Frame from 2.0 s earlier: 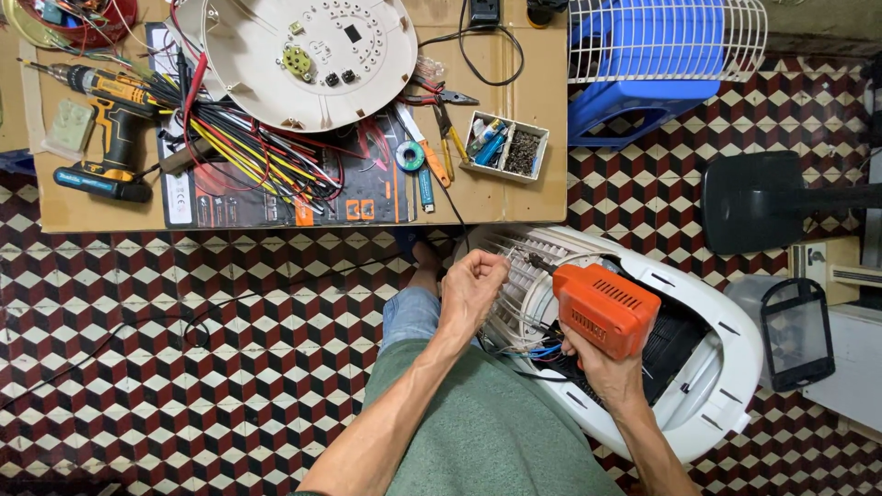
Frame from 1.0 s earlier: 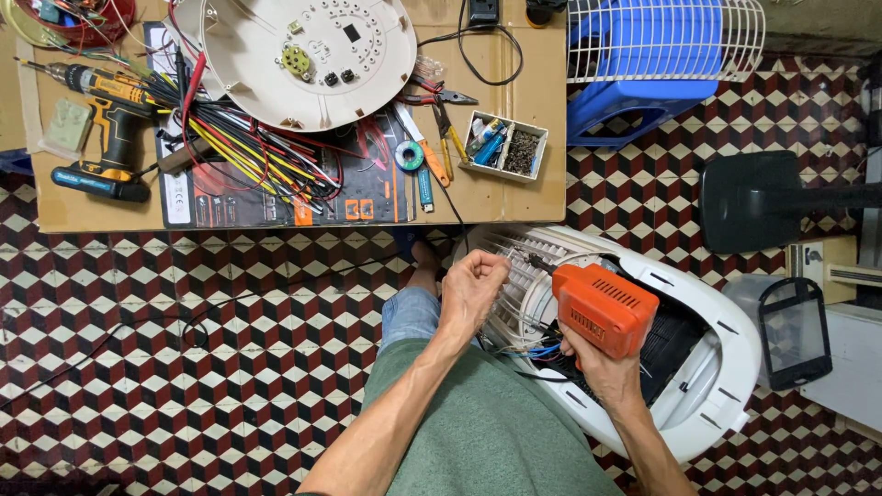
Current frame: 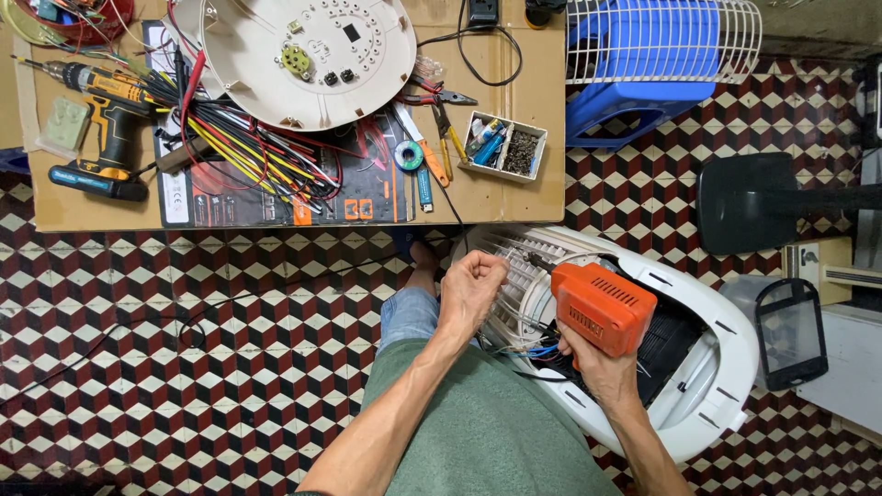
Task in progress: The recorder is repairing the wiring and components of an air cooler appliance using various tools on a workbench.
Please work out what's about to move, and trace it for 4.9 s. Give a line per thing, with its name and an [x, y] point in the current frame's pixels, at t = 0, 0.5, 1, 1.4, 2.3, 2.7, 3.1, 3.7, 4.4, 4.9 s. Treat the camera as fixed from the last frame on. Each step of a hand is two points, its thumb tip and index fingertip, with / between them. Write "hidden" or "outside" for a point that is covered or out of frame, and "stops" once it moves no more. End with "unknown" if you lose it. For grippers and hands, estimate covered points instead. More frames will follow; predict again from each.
orange soldering gun: [602, 304] [607, 304] [616, 230] [574, 169] [602, 211] [605, 275] [600, 281] stops
left hand: [504, 267]/[503, 270] [503, 263]/[506, 268] [494, 259]/[500, 263] [490, 257]/[494, 260] [495, 250]/[499, 253] [505, 251]/[509, 255] stops
right hand: [564, 326]/[563, 319] [564, 326]/[562, 319] [576, 247]/[571, 245] [545, 191]/[547, 198] [567, 229]/[562, 235] [568, 287]/[563, 286] [564, 295]/[560, 295] stops

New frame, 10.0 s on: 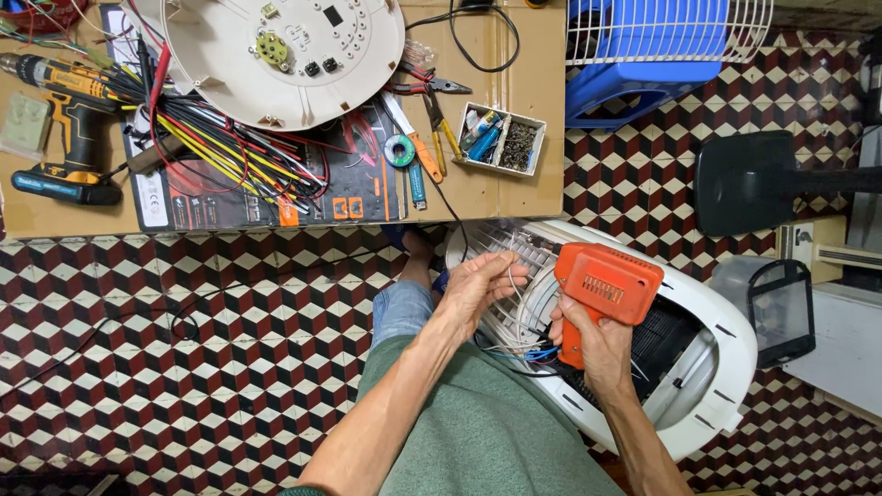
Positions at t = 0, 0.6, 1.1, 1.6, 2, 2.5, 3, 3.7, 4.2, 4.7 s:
orange soldering gun: [605, 287] [618, 287] [631, 302] [640, 321] [642, 326] [644, 329] [644, 332] [675, 342] [666, 339] [629, 327]
thin white wire: [513, 276] [508, 283] [505, 287] [517, 288] [520, 290] [522, 290] [521, 291] [556, 277] [549, 276] [526, 276]
left hand: [507, 255]/[515, 260] [512, 259]/[510, 262] [513, 263]/[506, 259] [517, 273]/[512, 272] [521, 278]/[519, 272] [522, 278]/[523, 273] [517, 281]/[519, 276] [544, 283]/[555, 282] [540, 279]/[541, 282] [517, 280]/[519, 274]
right hand: [564, 299]/[560, 292] [575, 295]/[569, 284] [586, 310]/[580, 304] [593, 336]/[590, 330] [595, 341]/[591, 335] [598, 344]/[593, 339] [596, 348]/[592, 346] [624, 344]/[616, 342] [619, 349]/[613, 347] [589, 347]/[592, 337]

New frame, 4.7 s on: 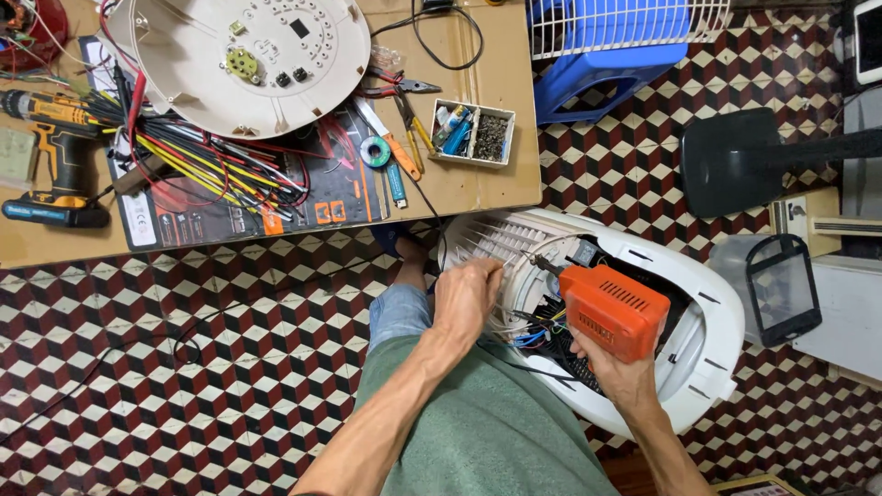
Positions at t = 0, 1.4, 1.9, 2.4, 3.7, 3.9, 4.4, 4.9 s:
orange soldering gun: [612, 309] [606, 311] [607, 311] [608, 311] [547, 140] [545, 148] [541, 152] [602, 203]
thin white wire: [507, 267] [504, 269] [505, 269] [504, 269] [480, 261] [479, 261] [480, 261] [496, 261]
left hand: [498, 272]/[500, 266] [494, 277]/[495, 272] [496, 275]/[495, 272] [494, 277]/[494, 274] [476, 263]/[479, 264] [476, 262]/[479, 263] [480, 260]/[483, 262] [494, 260]/[490, 262]
right hand: [575, 332]/[577, 323] [569, 332]/[576, 317] [569, 334]/[576, 320] [570, 334]/[574, 324] [520, 164]/[521, 177] [521, 170]/[521, 179] [516, 174]/[516, 182] [564, 223]/[559, 224]

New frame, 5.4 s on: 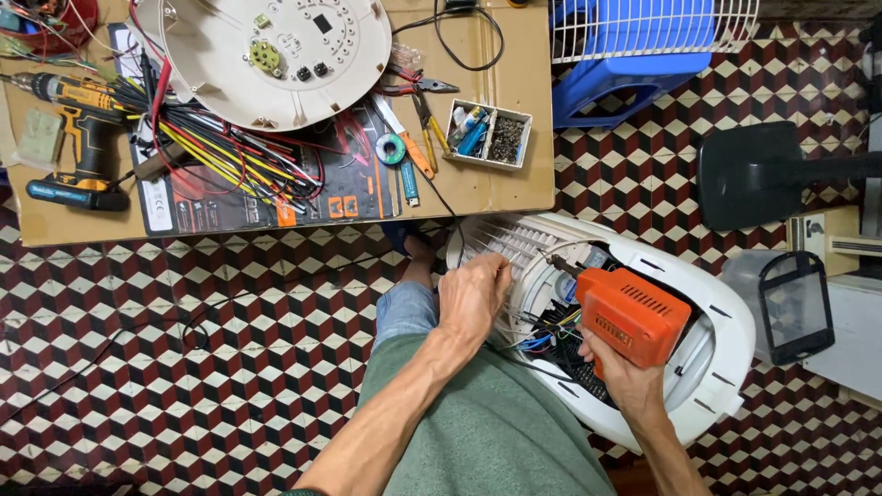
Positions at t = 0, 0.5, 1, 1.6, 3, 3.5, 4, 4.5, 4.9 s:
orange soldering gun: [631, 314] [606, 311] [607, 309] [606, 311] [606, 308] [618, 305] [623, 299] [592, 170] [523, 131]
thin white wire: [511, 269] [503, 270] [501, 271] [498, 272] [498, 272] [493, 273] stops
left hand: [504, 270]/[502, 272] [497, 276]/[496, 276] [498, 273]/[495, 272] [494, 274]/[492, 276] [494, 276]/[495, 275] [493, 268]/[493, 264] [488, 264]/[495, 270] [465, 274]/[467, 267] [424, 269]/[424, 276]
right hand: [586, 332]/[583, 327] [570, 333]/[576, 319] [569, 331]/[572, 319] [568, 333]/[570, 323] [568, 329]/[568, 323] [575, 320]/[568, 315] [579, 313]/[572, 304] [578, 173]/[553, 184] [506, 123]/[493, 130]

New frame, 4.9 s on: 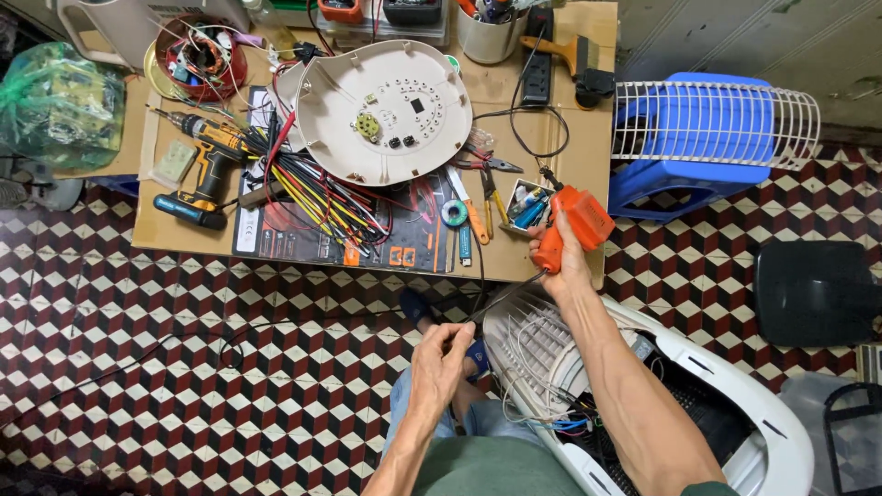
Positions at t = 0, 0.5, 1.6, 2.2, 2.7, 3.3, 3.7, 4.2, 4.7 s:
orange soldering gun: [577, 222] [563, 214] [562, 196] stops
thin white wire: [526, 344] [526, 344] [534, 296] [596, 307] [634, 314] [642, 327] stops
thin white wire: hidden hidden [621, 386] [615, 332] [658, 320] [660, 345] [667, 365] [675, 352] [668, 352]
left hand: [469, 331]/[467, 337] [424, 306]/[422, 297] [541, 322]/[544, 317] [599, 329]/[606, 318] [629, 330]/[629, 332] [639, 336]/[633, 348] [634, 331]/[631, 342] [635, 332]/[633, 351] [642, 339]/[633, 357]
right hand: [562, 213]/[550, 217] [539, 210]/[529, 219] [586, 358]/[585, 353] [613, 339]/[605, 330] [646, 340]/[626, 331] [671, 348]/[654, 336] [687, 361]/[667, 350] [687, 346]/[681, 331] [681, 343]/[684, 328]

